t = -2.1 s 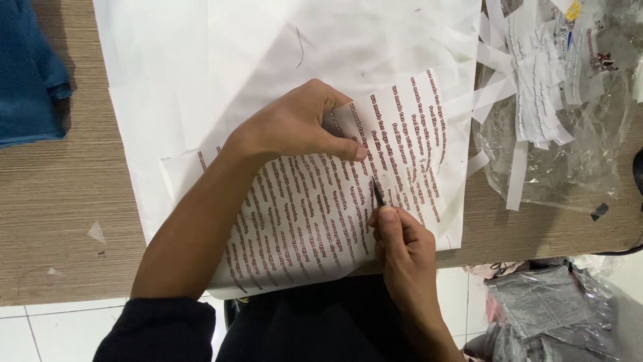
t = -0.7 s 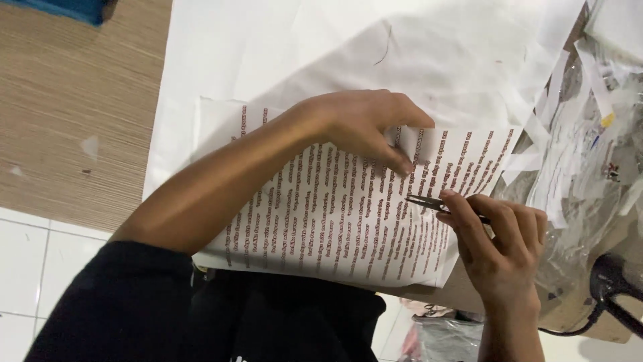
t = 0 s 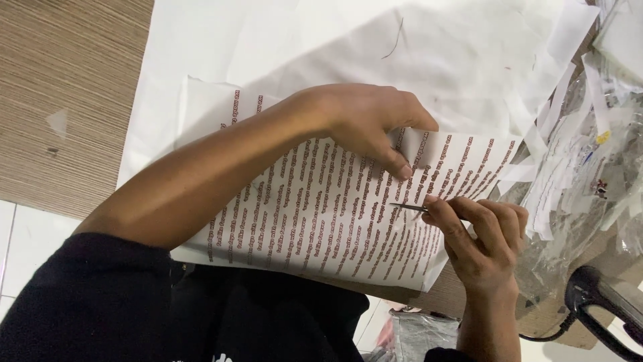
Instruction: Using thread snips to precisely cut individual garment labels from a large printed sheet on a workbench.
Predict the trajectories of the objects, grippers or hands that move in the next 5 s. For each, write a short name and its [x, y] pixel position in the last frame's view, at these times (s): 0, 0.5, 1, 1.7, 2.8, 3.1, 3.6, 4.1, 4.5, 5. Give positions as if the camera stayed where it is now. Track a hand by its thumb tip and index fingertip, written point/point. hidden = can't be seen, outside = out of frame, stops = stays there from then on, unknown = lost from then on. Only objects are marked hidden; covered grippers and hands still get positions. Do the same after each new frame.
translucent label sheet with red text: [337, 196] [334, 195] [338, 196] [346, 208] [438, 250] [358, 205] [326, 186] stops
dark blue thread snips: [426, 209] [426, 210] [474, 206] [458, 146] outside [436, 284] [410, 261] [362, 233] stops
left hand: [409, 179]/[414, 175] [408, 179]/[414, 174] [404, 180]/[419, 164] [375, 166]/[416, 95] [415, 263]/[427, 180] [298, 193]/[291, 109] [272, 195]/[274, 120] [266, 193]/[280, 146] [267, 195]/[283, 159] [272, 197]/[284, 158]
right hand: [423, 206]/[430, 202] [423, 206]/[430, 203] [449, 217]/[490, 183] [421, 149]/[440, 151] [578, 313]/[567, 289] [404, 271]/[393, 284] [395, 273]/[412, 259] [351, 238]/[377, 229] [348, 239]/[374, 232] [349, 238]/[373, 235]

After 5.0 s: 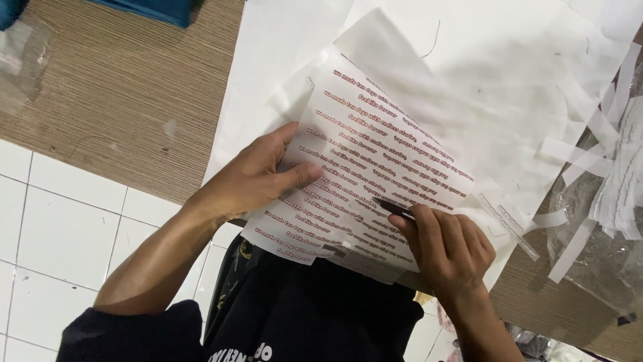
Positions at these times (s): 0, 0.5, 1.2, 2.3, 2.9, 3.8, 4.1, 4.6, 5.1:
translucent label sheet with red text: [364, 161] [363, 162] [365, 165] [355, 138] [382, 180] [371, 182] stops
dark blue thread snips: [400, 210] [394, 208] [391, 205] [527, 198] [444, 251] [415, 240] [414, 236] [410, 233] [404, 232]
left hand: [320, 171]/[331, 142] [320, 173]/[330, 139] [324, 176]/[331, 139] [318, 190]/[312, 161] [361, 240]/[381, 213] [364, 243]/[383, 215] [363, 243]/[383, 219] [362, 244]/[380, 218] [360, 241]/[376, 215]
right hand: [391, 215]/[415, 213] [386, 212]/[411, 208] [381, 209]/[405, 206] [509, 216]/[482, 189] [466, 248]/[419, 252] [429, 244]/[414, 258] [420, 245]/[415, 248] [420, 249]/[417, 238] [412, 243]/[405, 238]

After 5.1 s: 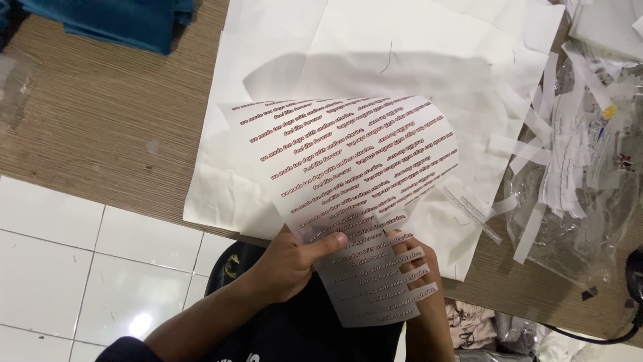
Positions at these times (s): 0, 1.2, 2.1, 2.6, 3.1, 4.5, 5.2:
translucent label sheet with red text: [347, 183] [395, 181] [392, 164] [381, 165] [369, 158] [352, 166] [350, 161]
dark blue thread snips: [386, 233] [558, 243] [392, 284] [423, 219] [414, 200] [403, 196] [401, 187]
left hand: [345, 235]/[357, 212] [394, 333]/[413, 297] [396, 212]/[372, 223] [374, 207]/[370, 212] [362, 205]/[363, 202] [345, 209]/[335, 219] [346, 208]/[355, 204]
right hand: [394, 243]/[387, 239] [520, 231]/[522, 247] [370, 264]/[389, 269] [429, 227]/[408, 242] [420, 206]/[404, 237] [410, 204]/[395, 234] [409, 195]/[394, 227]

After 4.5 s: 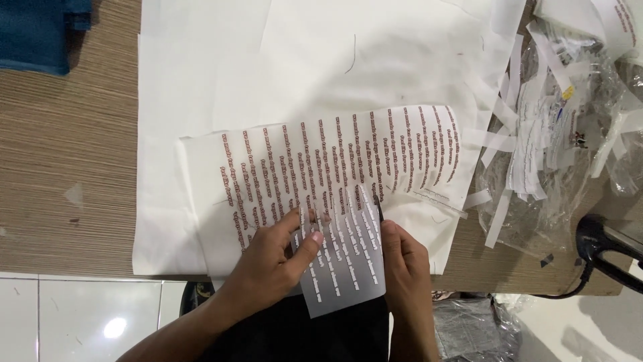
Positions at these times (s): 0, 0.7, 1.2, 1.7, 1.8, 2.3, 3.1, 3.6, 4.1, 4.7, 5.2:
translucent label sheet with red text: [323, 189] [320, 186] [320, 182] [323, 182] [327, 181] [320, 185] [290, 190] [285, 192] [285, 188] [279, 188] [278, 189]
dark blue thread snips: [381, 214] [378, 207] [380, 200] [380, 195] [380, 195] [391, 222] [423, 189] [377, 193] [374, 197] [365, 190] [362, 196]
left hand: [322, 239]/[312, 251] [323, 243]/[332, 231] [325, 247]/[329, 238] [326, 250]/[334, 234] [326, 250]/[329, 238] [309, 263]/[320, 245] [310, 262]/[315, 196] [307, 248]/[327, 231] [303, 244]/[320, 230] [310, 255]/[324, 237] [321, 273]/[325, 238]
right hand: [389, 223]/[376, 256] [387, 215]/[375, 252] [386, 209]/[372, 241] [388, 202]/[372, 236] [387, 202]/[367, 235] [403, 230]/[386, 261] [399, 208]/[417, 178] [369, 202]/[379, 183] [375, 209]/[379, 188] [373, 211]/[374, 186] [370, 211]/[372, 192]

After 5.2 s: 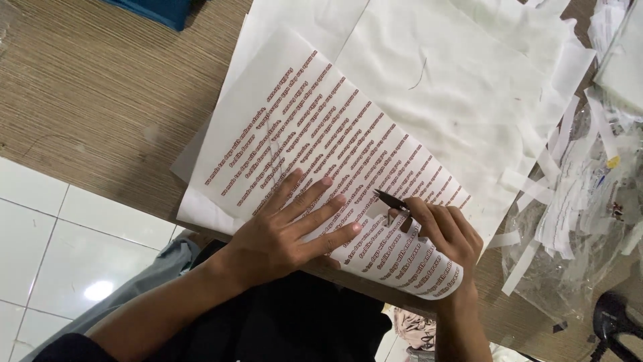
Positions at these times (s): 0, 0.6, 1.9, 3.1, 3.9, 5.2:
translucent label sheet with red text: [327, 173] [328, 171] [328, 176] [327, 192] [447, 187] [446, 151]
dark blue thread snips: [397, 203] [396, 202] [396, 205] [389, 130] [495, 237] [428, 208]
left hand: [344, 262]/[360, 227] [344, 259]/[360, 227] [343, 265]/[360, 229] [312, 317]/[308, 271] [365, 238]/[393, 206] [360, 203]/[388, 175]
right hand: [401, 220]/[408, 201] [394, 224]/[407, 200] [389, 229]/[407, 205] [370, 149]/[393, 149] [471, 227]/[496, 235] [417, 211]/[438, 210]

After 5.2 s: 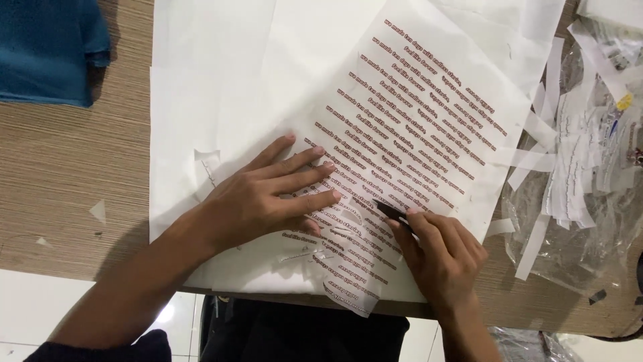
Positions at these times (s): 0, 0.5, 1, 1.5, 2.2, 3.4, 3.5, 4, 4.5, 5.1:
translucent label sheet with red text: [397, 156] [397, 154] [400, 157] [399, 159] [401, 163] [405, 174] [396, 173] [352, 172] [338, 173] [354, 191]
dark blue thread snips: [398, 216] [392, 211] [389, 209] [386, 207] [383, 205] [491, 198] [490, 177] [454, 242] [432, 262] [411, 253]
left hand: [318, 231]/[337, 199] [320, 235]/[338, 198] [319, 237]/[339, 200] [319, 235]/[340, 200] [319, 239]/[340, 204] outside/[371, 306] outside/[387, 327] [365, 304]/[365, 242] [336, 275]/[356, 268] [351, 309]/[366, 298]
right hand: [388, 221]/[408, 217] [383, 218]/[403, 213] [380, 216]/[401, 213] [378, 215]/[398, 211] [375, 213]/[393, 209] [461, 189]/[487, 177] [461, 173]/[496, 160] [431, 247]/[449, 226] [440, 249]/[415, 267] [402, 287]/[417, 269]

